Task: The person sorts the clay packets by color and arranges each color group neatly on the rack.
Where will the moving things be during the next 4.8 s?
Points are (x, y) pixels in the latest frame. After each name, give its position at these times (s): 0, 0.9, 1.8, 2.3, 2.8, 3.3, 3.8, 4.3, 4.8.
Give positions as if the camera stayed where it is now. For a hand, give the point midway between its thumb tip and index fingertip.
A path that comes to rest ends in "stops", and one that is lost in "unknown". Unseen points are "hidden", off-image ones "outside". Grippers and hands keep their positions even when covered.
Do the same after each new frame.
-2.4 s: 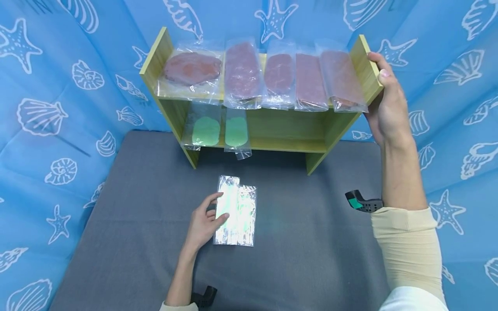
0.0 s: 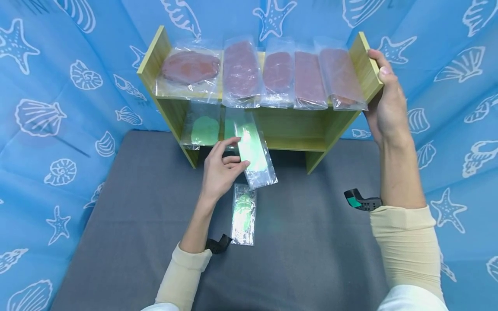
green clay packet: (253, 149) (263, 132) stops
left hand: (250, 151) (262, 127) (256, 128) (250, 147) (241, 169) (235, 186) (238, 203) (242, 213) (250, 216)

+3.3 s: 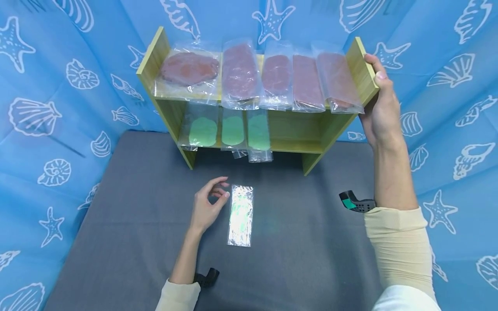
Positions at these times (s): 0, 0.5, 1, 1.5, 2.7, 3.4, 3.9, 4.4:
green clay packet: (240, 216) (240, 216) (241, 216) (243, 215) (244, 211) (248, 207) (249, 202) (250, 195)
left hand: (233, 187) (236, 204) (239, 214) (247, 217) (246, 214) (251, 214) (245, 208) (244, 202)

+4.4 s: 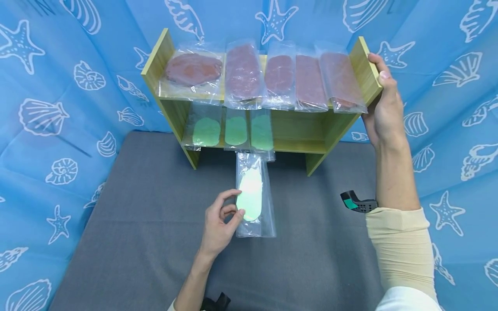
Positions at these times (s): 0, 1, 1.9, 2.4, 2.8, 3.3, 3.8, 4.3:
green clay packet: (252, 194) (245, 171) (264, 150) (276, 141) (287, 135) (292, 133) stops
left hand: (246, 202) (239, 180) (263, 151) (277, 143) (288, 137) (295, 134) (298, 132) (295, 130)

